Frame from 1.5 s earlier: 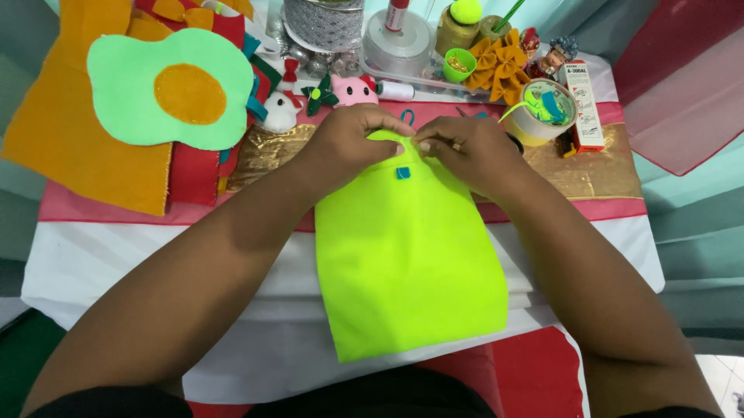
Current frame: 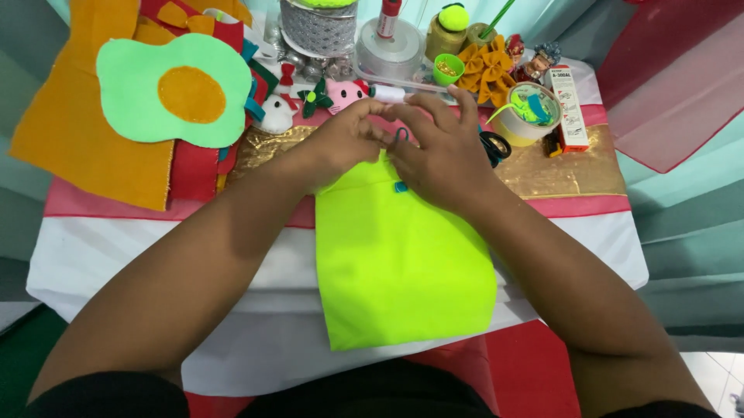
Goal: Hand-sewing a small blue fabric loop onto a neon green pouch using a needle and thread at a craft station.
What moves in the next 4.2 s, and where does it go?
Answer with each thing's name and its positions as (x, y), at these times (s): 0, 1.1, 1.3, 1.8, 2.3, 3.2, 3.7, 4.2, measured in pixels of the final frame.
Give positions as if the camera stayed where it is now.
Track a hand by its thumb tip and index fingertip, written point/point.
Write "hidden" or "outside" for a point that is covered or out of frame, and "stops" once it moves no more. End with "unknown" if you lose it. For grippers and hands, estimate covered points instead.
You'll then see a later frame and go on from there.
sewing needle with white thread: hidden (399, 150) (397, 154) (442, 129) (502, 94) (621, 89) (637, 96) (679, 101)
left hand: (377, 154)/(396, 115) (404, 158)/(414, 132) (406, 161)/(413, 142) (407, 167)/(416, 150) (397, 164)/(417, 149) (402, 166)/(418, 153) stops
right hand: (395, 149)/(394, 147) (402, 146)/(402, 142) (399, 151)/(396, 148) (377, 189)/(375, 187) (508, 78)/(506, 88) (654, 81)/(649, 76) (674, 92)/(674, 87) (704, 99)/(693, 94)

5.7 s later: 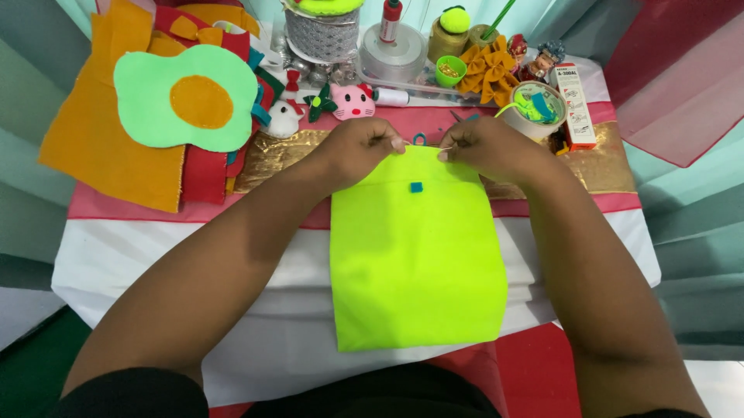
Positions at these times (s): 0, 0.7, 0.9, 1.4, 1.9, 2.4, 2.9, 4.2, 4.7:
sewing needle with white thread: (432, 147) (431, 152) (432, 152) (431, 153) (433, 152) (432, 150) (423, 147) (554, 79) (679, 59)
left hand: (394, 140)/(401, 150) (387, 120)/(387, 136) (388, 132)/(395, 135) (398, 160)/(399, 158) (390, 157)/(391, 157) (383, 154)/(379, 160) (405, 158)/(416, 118) (401, 145)/(419, 134) (394, 130)/(409, 117)
right hand: (451, 154)/(442, 160) (448, 156)/(441, 161) (446, 156)/(440, 160) (445, 157)/(440, 159) (447, 156)/(441, 160) (449, 154)/(443, 159) (438, 148)/(427, 143) (572, 50)/(535, 58) (718, 44)/(711, 19)

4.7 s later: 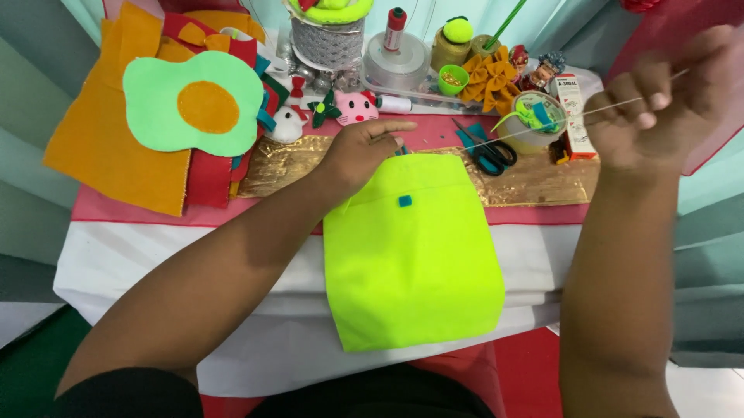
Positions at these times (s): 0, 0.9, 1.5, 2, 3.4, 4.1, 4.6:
sewing needle with white thread: (681, 73) (458, 130) (518, 97) (410, 155) (409, 162) stops
left hand: (400, 138)/(414, 125) (400, 147)/(409, 115) (381, 135)/(386, 105) (383, 133)/(384, 102) (397, 149)/(404, 109) stops
right hand: (719, 60)/(712, 35) (467, 136)/(456, 127) (534, 107)/(524, 106) (419, 157)/(410, 157) (424, 170)/(417, 169) stops

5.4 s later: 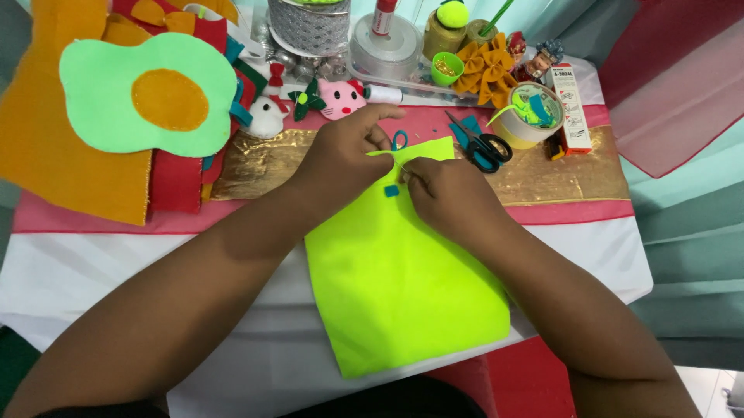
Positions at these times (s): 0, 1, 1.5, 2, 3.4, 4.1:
left hand: (378, 159)/(401, 114) (377, 157)/(401, 112) (377, 159)/(400, 115) (378, 160)/(401, 116) (391, 167)/(407, 139) (380, 161)/(393, 126)

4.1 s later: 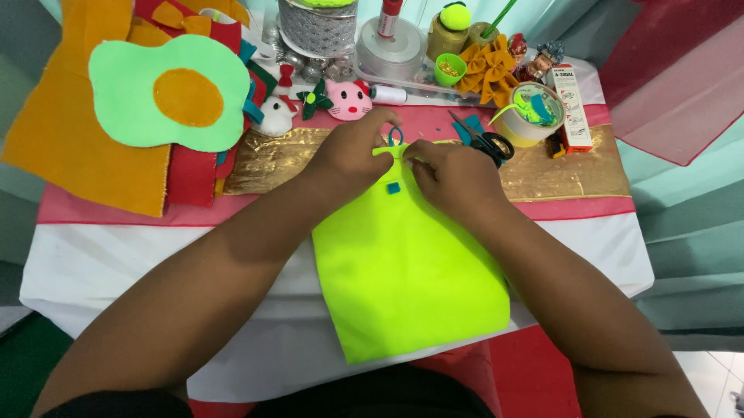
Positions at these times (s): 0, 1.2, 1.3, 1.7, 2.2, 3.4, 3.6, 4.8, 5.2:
right hand: (417, 165)/(407, 157) (412, 160)/(404, 155) (410, 159)/(403, 154) (414, 160)/(407, 155) (407, 168)/(406, 162) (408, 158)/(394, 157) (405, 160)/(396, 161) stops

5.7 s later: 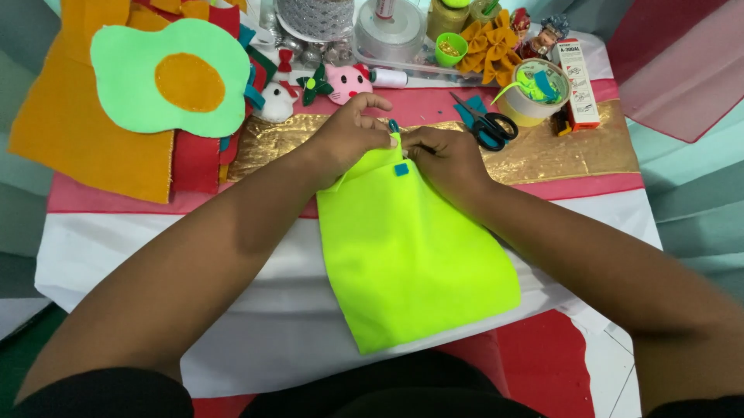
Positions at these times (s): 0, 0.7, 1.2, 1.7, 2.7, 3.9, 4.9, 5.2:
sewing needle with white thread: (403, 149) (403, 144) (415, 128) (417, 126) (409, 133) hidden hidden hidden
left hand: (390, 141)/(391, 107) (389, 140)/(394, 107) (394, 134)/(412, 119) (401, 141)/(413, 127) (398, 140)/(415, 122) (406, 143)/(421, 131) (394, 152)/(420, 132) (388, 154)/(419, 134)
right hand: (409, 147)/(396, 140) (410, 146)/(403, 139) (423, 133)/(417, 129) (426, 128)/(415, 125) (409, 131)/(422, 118) (393, 166)/(387, 163) (599, 164)/(585, 154) (622, 177)/(615, 175)

